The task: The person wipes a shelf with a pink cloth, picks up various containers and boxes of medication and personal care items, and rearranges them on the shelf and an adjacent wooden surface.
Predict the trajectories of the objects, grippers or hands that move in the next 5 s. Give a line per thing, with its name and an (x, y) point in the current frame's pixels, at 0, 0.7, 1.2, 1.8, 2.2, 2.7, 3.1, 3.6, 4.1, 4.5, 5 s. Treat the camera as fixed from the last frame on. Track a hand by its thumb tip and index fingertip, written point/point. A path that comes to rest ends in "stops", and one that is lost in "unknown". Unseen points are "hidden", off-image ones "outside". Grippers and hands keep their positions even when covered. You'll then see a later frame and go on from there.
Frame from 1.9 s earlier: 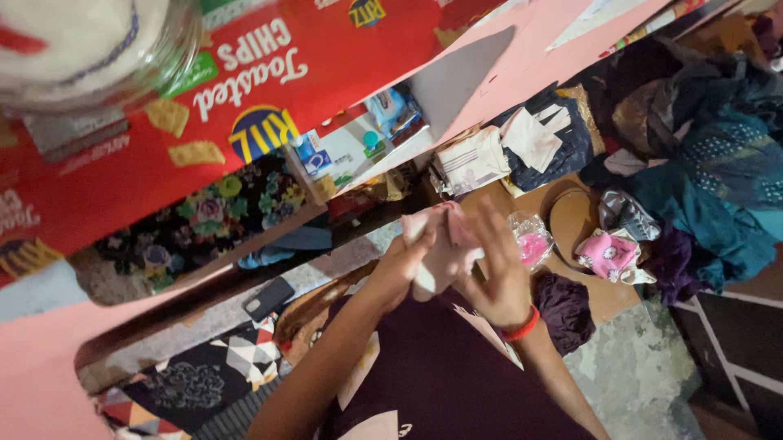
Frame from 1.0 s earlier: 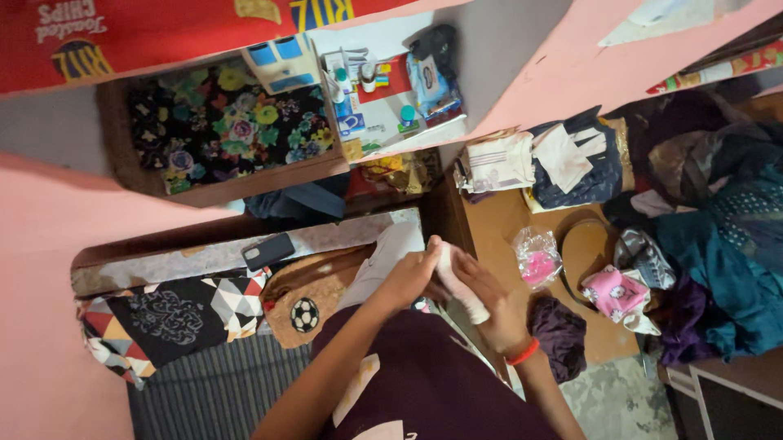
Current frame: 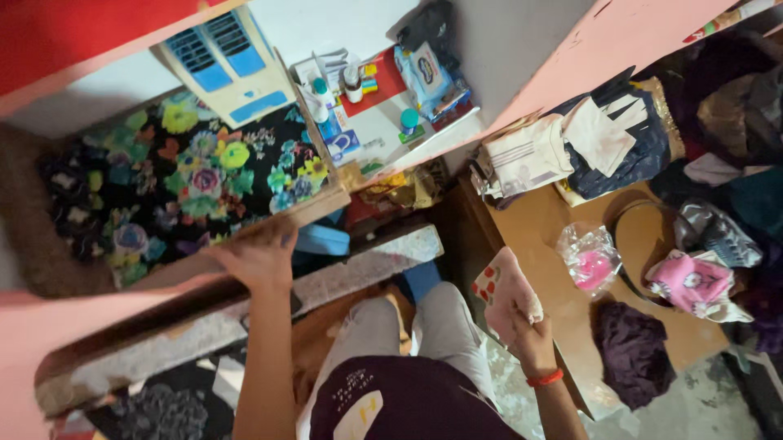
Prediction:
pink patterned cloth: (505, 293) (443, 249) (437, 197) (432, 194) (494, 267) (425, 308) (422, 315) (415, 309) (487, 280) (491, 273) (360, 192)
small blue jar with teal lid: (410, 122) (410, 122) (410, 122) (442, 170) (506, 250) (428, 282) (416, 287) (415, 280) (507, 256) (523, 251) (523, 251)
left hand: (211, 257)/(247, 221) (370, 251)/(376, 224) (363, 185)/(350, 149) (366, 197)/(351, 155) (357, 200)/(345, 163) (425, 279)/(435, 270) (412, 293)/(423, 280) (410, 290)/(420, 274) (415, 268)/(415, 238) (404, 269)/(404, 242) (406, 264)/(405, 240)
right hand: (513, 309)/(509, 300) (455, 257)/(453, 241) (435, 181)/(446, 181) (436, 179)/(447, 158) (500, 250)/(519, 244) (426, 295)/(441, 276) (426, 300)/(432, 289) (419, 297)/(429, 279) (493, 266)/(508, 258) (494, 254)/(515, 252) (342, 163)/(359, 147)

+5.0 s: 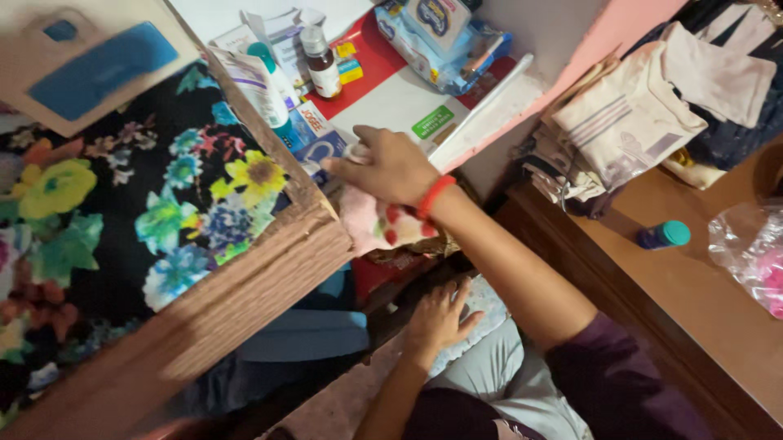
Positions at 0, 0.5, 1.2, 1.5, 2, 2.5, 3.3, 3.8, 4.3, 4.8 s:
pink patterned cloth: (379, 218) (370, 199) (577, 321) (710, 385) (701, 341) (721, 371) (712, 382) outside outside (606, 355)
blue and white Jogee box: (316, 138) (310, 135) (561, 220) (716, 306) (712, 281) (726, 280) stops
blue wipes pack with black plastic bag: (440, 37) (440, 37) (440, 37) (440, 37) (438, 49) (446, 32) (570, 285) (772, 238) (755, 208) (753, 193)
left hand: (481, 314)/(465, 278) (482, 311)/(465, 275) (475, 311)/(462, 276) (490, 286)/(488, 259) (432, 24)/(421, 31) (445, 0)/(392, 24) (567, 270)/(542, 205) (780, 219)/(729, 171) (766, 195)/(703, 143) (587, 371)/(615, 329)
right hand: (332, 172)/(355, 142) (326, 149)/(341, 158) (596, 255)/(586, 263) (735, 334)/(726, 345) (729, 303)/(742, 313) (766, 331)/(776, 331) (709, 329)/(761, 270) outside outside (609, 353)/(621, 323)

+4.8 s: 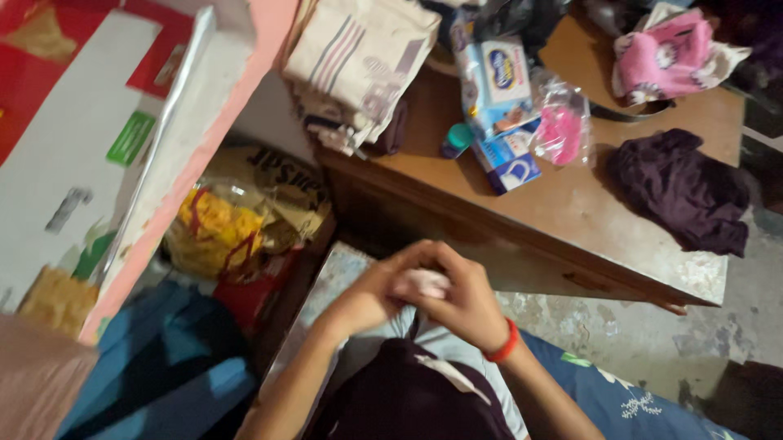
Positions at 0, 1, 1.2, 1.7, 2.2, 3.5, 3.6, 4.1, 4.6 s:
pink patterned cloth: (422, 285) hidden hidden (323, 266) (325, 261) (322, 256) (323, 262) (319, 277) (319, 277)
white tube with teal cap: hidden outside outside (429, 154) (417, 121) stops
brown medicine bottle with open white carton: outside outside outside outside outside outside (138, 74) (581, 150) (574, 203)
left hand: (419, 304)/(431, 251) (313, 288)/(299, 270) (316, 290)/(301, 269) (315, 291)/(295, 263) (311, 291)/(298, 263) (314, 290)/(296, 259) (316, 292)/(297, 262) (316, 293)/(297, 269) (316, 293)/(296, 271)
right hand: (412, 289)/(416, 253) outside outside (427, 190)/(444, 171) (323, 184)/(318, 158) (75, 85)/outside (246, 100)/(245, 15) (594, 158)/(634, 129) (580, 212)/(616, 189)

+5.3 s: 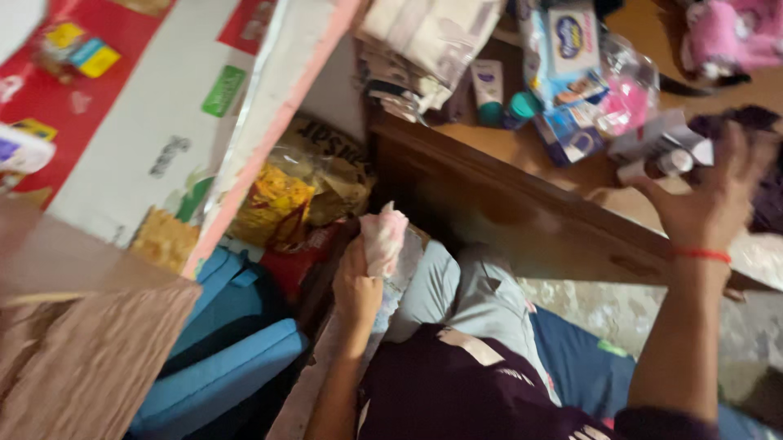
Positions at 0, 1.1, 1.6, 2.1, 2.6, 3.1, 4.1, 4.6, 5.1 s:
pink patterned cloth: (383, 240) (375, 234) (382, 227) (382, 228) (375, 230) (379, 238) (373, 244) (365, 240) (363, 241)
white teal-capped lotion bottle with carton: (22, 149) (22, 149) (22, 149) outside outside outside (623, 85) stops
small yellow and blue packet: (81, 50) hidden (59, 84) hidden hidden hidden (648, 66) hidden hidden
left hand: (378, 256)/(362, 233) (375, 258)/(353, 227) (375, 257)/(355, 228) (374, 259)/(356, 231) (374, 258)/(351, 227) (378, 259)/(358, 238) (371, 263)/(357, 242) (358, 257)/(347, 237) (323, 265)/(364, 227)
right hand: (637, 177)/(732, 128) (66, 57)/(42, 22) outside outside outside outside (631, 49)/(647, 57) (670, 28)/(690, 40) (367, 327)/(339, 228)

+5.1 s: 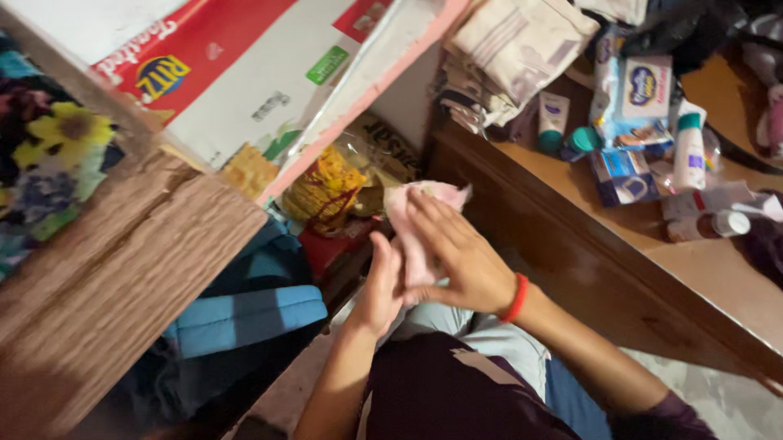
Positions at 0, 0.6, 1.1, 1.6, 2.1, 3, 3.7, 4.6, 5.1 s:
pink patterned cloth: (418, 226) (235, 127) (322, 59) (232, 88) (177, 57) outside (269, 64) (305, 76) (270, 96)
left hand: (377, 239)/(416, 219) (335, 222)/(299, 206) (330, 220)/(300, 194) (324, 214)/(301, 199) (334, 219)/(307, 201) (345, 215)/(309, 203) (338, 216)/(310, 212) (340, 217)/(320, 229) (331, 209)/(318, 231)
right hand: (405, 300)/(408, 205) (236, 184)/(180, 118) (296, 115)/(276, 56) (215, 133)/(191, 95) (158, 105)/(136, 66) outside (255, 111)/(244, 63) (296, 127)/(275, 80) (257, 158)/(228, 109)

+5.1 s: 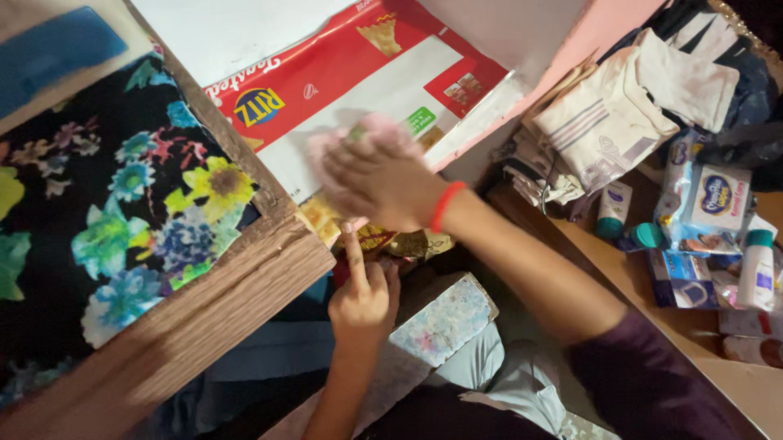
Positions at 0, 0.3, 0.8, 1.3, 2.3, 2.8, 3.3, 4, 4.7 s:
pink patterned cloth: (361, 149) (309, 104) (373, 36) (450, 43) (360, 189) (500, 110) (496, 333) (480, 334) (462, 324)
brown medicine bottle with open white carton: (752, 341) (752, 341) (752, 341) (752, 341) (752, 341) (752, 341) (752, 341) (752, 341) (774, 365)
left hand: (390, 261)/(373, 280) (388, 262)/(373, 269) (387, 262)/(370, 275) (387, 256)/(371, 277) (382, 274)/(362, 282) (386, 266)/(366, 261) (504, 338)/(498, 290) (476, 336)/(474, 313) (459, 332)/(456, 307)
right hand: (336, 203)/(319, 153) (280, 142)/(275, 98) (335, 50)/(347, 18) (407, 55)/(432, 28) (347, 225)/(345, 189) (489, 140)/(499, 132) (520, 353)/(498, 327) (755, 378)/outside (734, 343)/outside

